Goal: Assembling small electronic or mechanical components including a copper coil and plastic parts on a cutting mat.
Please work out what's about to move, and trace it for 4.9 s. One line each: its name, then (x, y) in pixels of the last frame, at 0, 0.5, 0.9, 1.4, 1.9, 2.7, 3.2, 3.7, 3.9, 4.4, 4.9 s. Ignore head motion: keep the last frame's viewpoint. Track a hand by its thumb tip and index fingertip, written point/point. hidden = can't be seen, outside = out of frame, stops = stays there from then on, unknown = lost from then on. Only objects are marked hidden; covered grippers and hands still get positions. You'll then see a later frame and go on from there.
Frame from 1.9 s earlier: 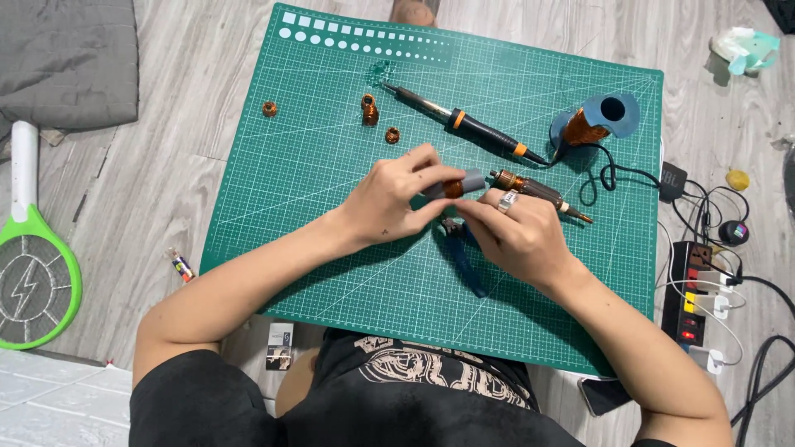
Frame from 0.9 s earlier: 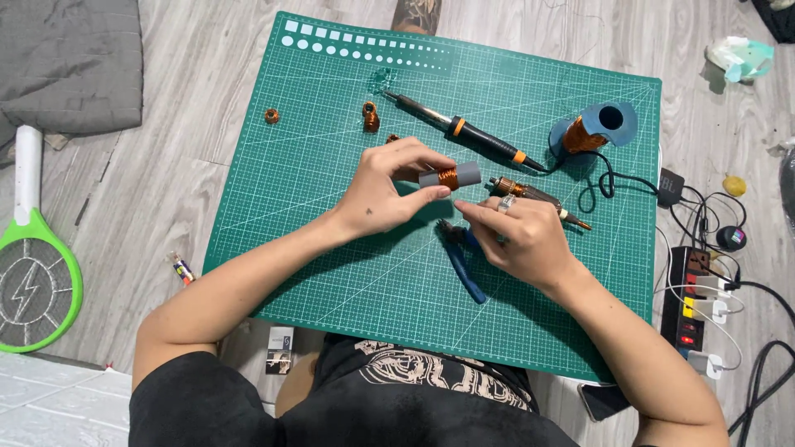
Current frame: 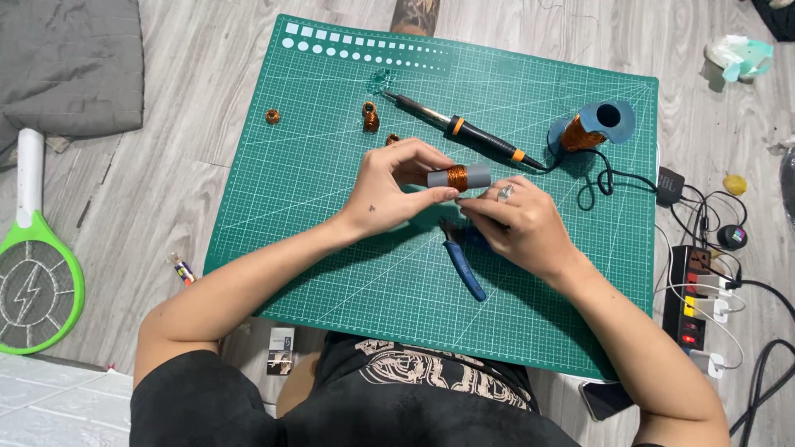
grey plastic tube wound with copper wire: (458, 178) (459, 232) (453, 209) (452, 188) (454, 180) (399, 116) (383, 105) (347, 63) (324, 43) hidden hidden
motor armature with metal shaft: (532, 197) (532, 197) (532, 197) (532, 197) (509, 232) (499, 217) (513, 202) (517, 196) (517, 186) (530, 190) (540, 195)
left hand: (451, 194)/(450, 167) (452, 240)/(467, 205) (448, 222)/(464, 193) (452, 200)/(456, 180) (445, 196)/(476, 179) (395, 143)/(408, 141) (378, 128)/(391, 124) (343, 89)/(356, 91) (321, 69)/(333, 69) (240, 40)/(253, 46) (202, 40)/(216, 36)
right hand: (468, 215)/(464, 203) (474, 205)/(468, 192) (465, 205)/(476, 201) (461, 217)/(469, 198) (492, 249)/(493, 214) (486, 234)/(479, 204) (500, 212)/(501, 181) (504, 210)/(501, 180) (504, 198)/(513, 166) (517, 204)/(519, 176) (525, 209)/(526, 187)

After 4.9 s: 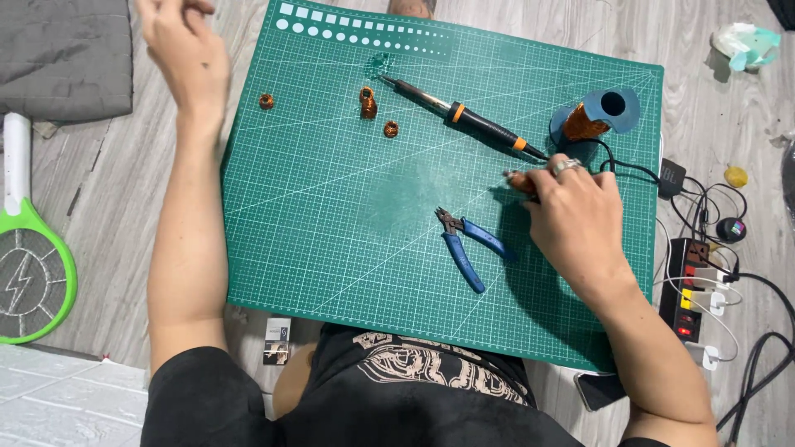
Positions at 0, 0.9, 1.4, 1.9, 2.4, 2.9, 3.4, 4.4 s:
grey plastic tube wound with copper wire: hidden (411, 86) (456, 149) (462, 184) (459, 215) (447, 184) (463, 183) (466, 187)
motor armature with metal shaft: (544, 190) (543, 210) stops
left hand: (192, 21)/(206, 17) (398, 109)/(420, 105) (446, 176)/(473, 165) (453, 189)/(469, 153) (449, 225)/(484, 165) (444, 194)/(454, 179) (452, 188)/(464, 166) (449, 192)/(464, 166)
right hand: (527, 203)/(528, 180) (532, 190)/(518, 161) (470, 198)/(474, 179) (477, 192)/(473, 189) (479, 183)/(482, 179) (474, 193)/(477, 187) (489, 190)/(476, 179) (487, 193)/(475, 181)

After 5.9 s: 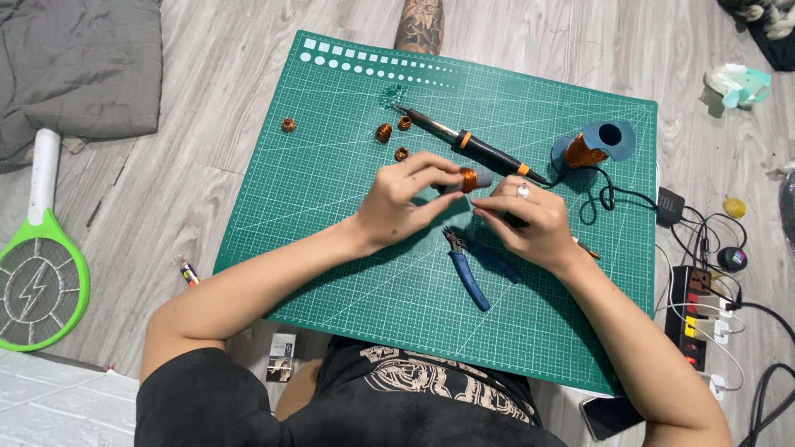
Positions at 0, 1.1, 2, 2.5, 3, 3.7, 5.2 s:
grey plastic tube wound with copper wire: (466, 180) (466, 231) (465, 210) (461, 197) stops
left hand: (460, 200)/(457, 183) (463, 244)/(474, 234) (467, 221)/(482, 191) (465, 212)/(473, 188) stops
right hand: (478, 212)/(477, 200) (481, 220)/(480, 212) (485, 220)/(487, 215) (486, 216)/(488, 206) (568, 242)/(581, 216) (633, 328)/(642, 337) (541, 245)/(539, 212)

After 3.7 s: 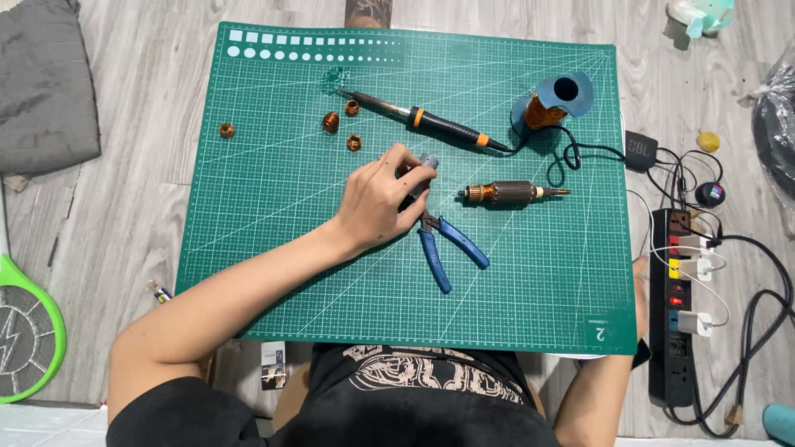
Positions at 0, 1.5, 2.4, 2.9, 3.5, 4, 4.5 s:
grey plastic tube wound with copper wire: (419, 175) (421, 181) (331, 99) (269, 66) (209, 52) (152, 54) (255, 56)
motor armature with metal shaft: (512, 192) (508, 198) (498, 183) (514, 168) (507, 181) stops
left hand: (427, 190)/(429, 174) (428, 196)/(432, 176) (341, 115)/(338, 104) (288, 74)/(279, 62) (224, 54)/(215, 45) (160, 49)/(152, 43) (267, 58)/(267, 46)
right hand: (620, 282)/(629, 289) (510, 221)/(504, 186) (494, 194)/(495, 162) (513, 187)/(520, 161) (513, 191)/(502, 165) (521, 194)/(501, 168) (509, 194)/(496, 144)

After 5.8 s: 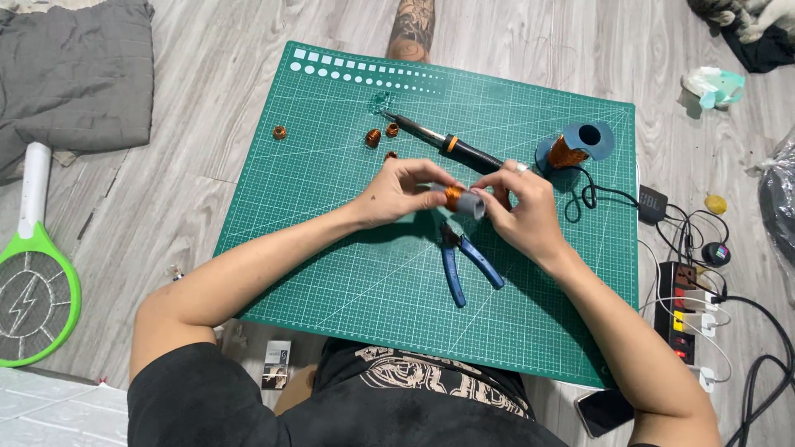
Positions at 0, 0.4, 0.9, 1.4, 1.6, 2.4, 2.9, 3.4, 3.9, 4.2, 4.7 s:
grey plastic tube wound with copper wire: (457, 200) (459, 208) (456, 184) (462, 209) (467, 215) (455, 182) (453, 177) (458, 182) (454, 186) (455, 188) (454, 193)
left hand: (444, 201)/(454, 185) (454, 221)/(457, 199) (445, 194)/(445, 178) (442, 206)/(458, 182) (449, 215)/(465, 191) (445, 196)/(437, 181) (449, 202)/(460, 157) (449, 201)/(463, 167) (447, 197)/(469, 174) (449, 195)/(467, 180) (449, 201)/(474, 185)
right hand: (476, 193)/(481, 186) (470, 198)/(477, 193) (471, 213)/(461, 203) (478, 208)/(473, 202) (476, 193)/(481, 190) (474, 212)/(459, 201) (473, 213)/(460, 202) (477, 211)/(462, 202) (477, 210)/(460, 202) (477, 214)/(456, 204) (483, 215)/(476, 210)

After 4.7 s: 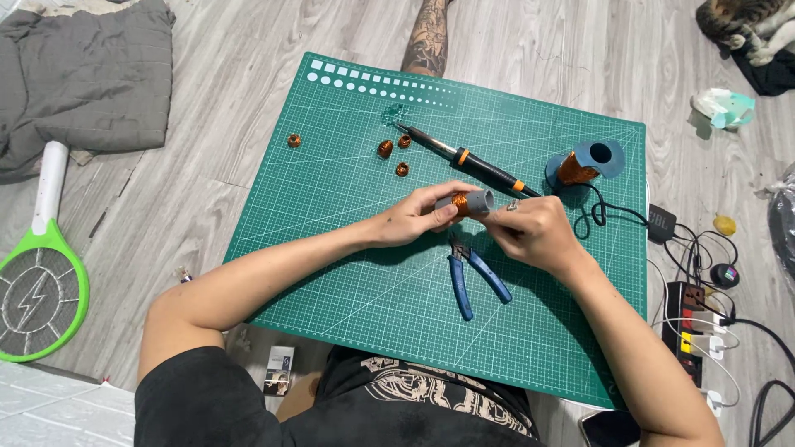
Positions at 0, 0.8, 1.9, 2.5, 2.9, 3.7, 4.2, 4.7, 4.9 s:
grey plastic tube wound with copper wire: (463, 204) (468, 222) (472, 208) (475, 232) (473, 226) (466, 213) (452, 192) (441, 183) (431, 177)
motor armature with metal shaft: hidden hidden hidden hidden (534, 238) (534, 238) (527, 245) (529, 221) (539, 215)
left hand: (459, 211)/(483, 197) (467, 231)/(465, 207) (464, 215)/(475, 203) (466, 243)/(476, 220) (465, 215)/(467, 216) (468, 226)/(488, 188) (463, 204)/(467, 180) (448, 195)/(453, 170) (440, 188)/(443, 163)
right hand: (491, 226)/(485, 221) (484, 212)/(494, 206) (492, 220)/(492, 216) (484, 221)/(488, 213) (501, 225)/(468, 197) (477, 233)/(489, 199) (510, 265)/(510, 231) (523, 233)/(524, 197) (531, 227)/(532, 193)

